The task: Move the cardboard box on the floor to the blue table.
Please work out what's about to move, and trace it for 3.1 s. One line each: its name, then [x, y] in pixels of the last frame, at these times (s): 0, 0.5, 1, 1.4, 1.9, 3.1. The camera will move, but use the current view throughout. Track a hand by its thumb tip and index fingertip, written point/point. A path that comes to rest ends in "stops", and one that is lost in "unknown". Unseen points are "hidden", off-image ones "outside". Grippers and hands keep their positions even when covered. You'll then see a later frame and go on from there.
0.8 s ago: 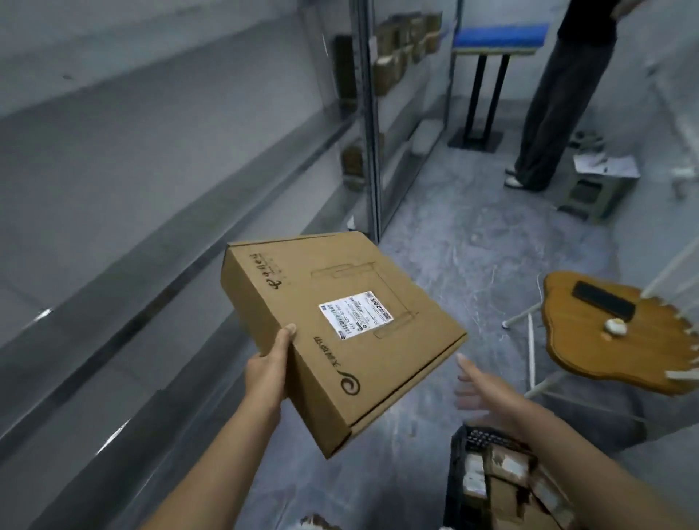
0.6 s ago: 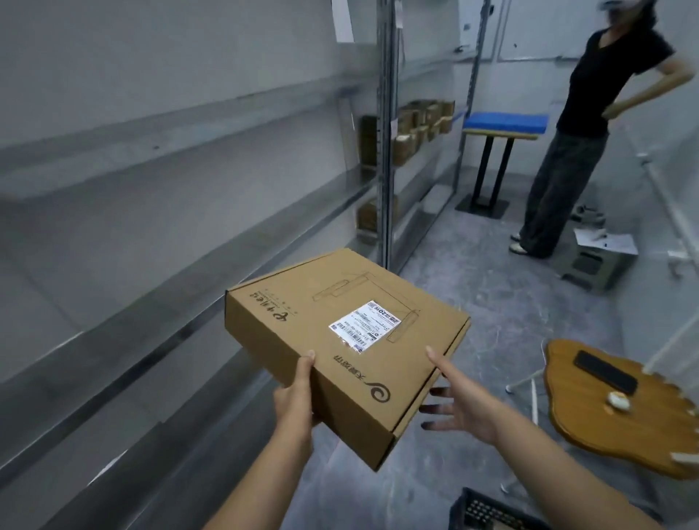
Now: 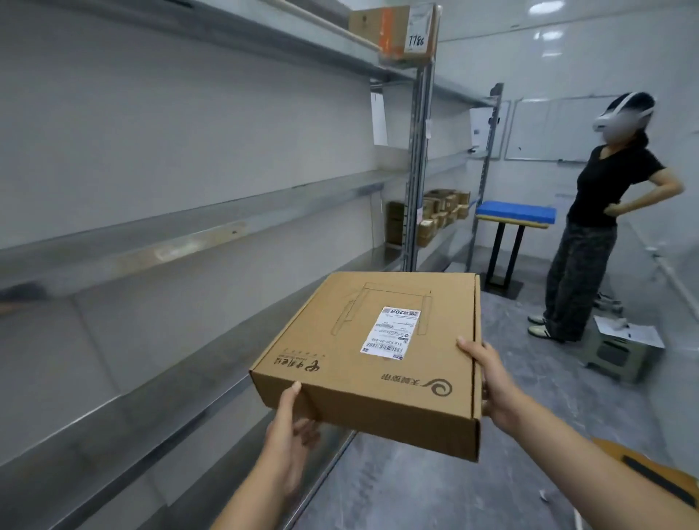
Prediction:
flat brown cardboard router box: [377, 344] [435, 285] [465, 289] [435, 267] [401, 237] [129, 485]
left hand: [305, 386]/[308, 397] [331, 278]/[296, 226] [429, 249]/[385, 199] [404, 235]/[363, 230] [304, 220]/[323, 228] outside
right hand: [457, 340]/[462, 344] [468, 217]/[459, 182] [436, 236]/[378, 199] [485, 126]/[471, 127] [490, 194]/[462, 210] [253, 339]/[242, 365]

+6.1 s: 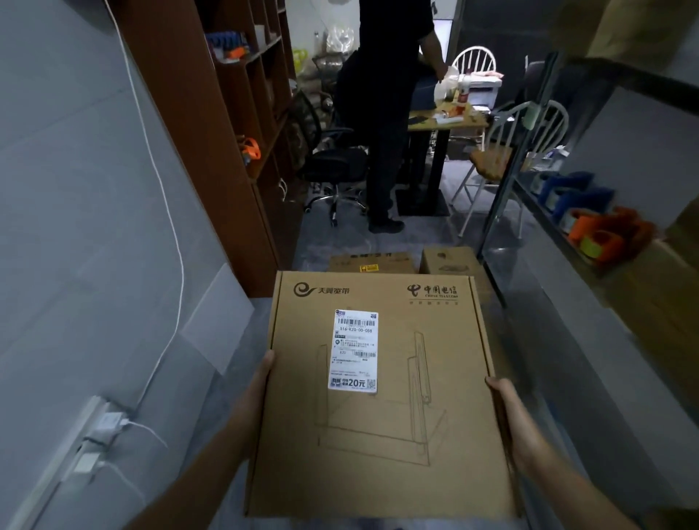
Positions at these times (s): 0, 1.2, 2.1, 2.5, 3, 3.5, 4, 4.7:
flat brown cardboard router box: [380, 391] [385, 280] [384, 303] [385, 300] [393, 301] [393, 302] [366, 303] [332, 322]
left hand: [275, 356]/[297, 367] [330, 261]/[336, 284] [343, 290]/[344, 307] [345, 287]/[347, 300] [353, 289]/[355, 300] [350, 289]/[347, 303] [324, 299]/[315, 316] [296, 312]/[291, 331]
right hand: [479, 390]/[458, 397] [440, 271]/[437, 276] [425, 298]/[426, 302] [429, 300]/[424, 303] [437, 297]/[434, 304] [433, 290]/[436, 295] [406, 287]/[408, 292] [377, 317]/[382, 311]

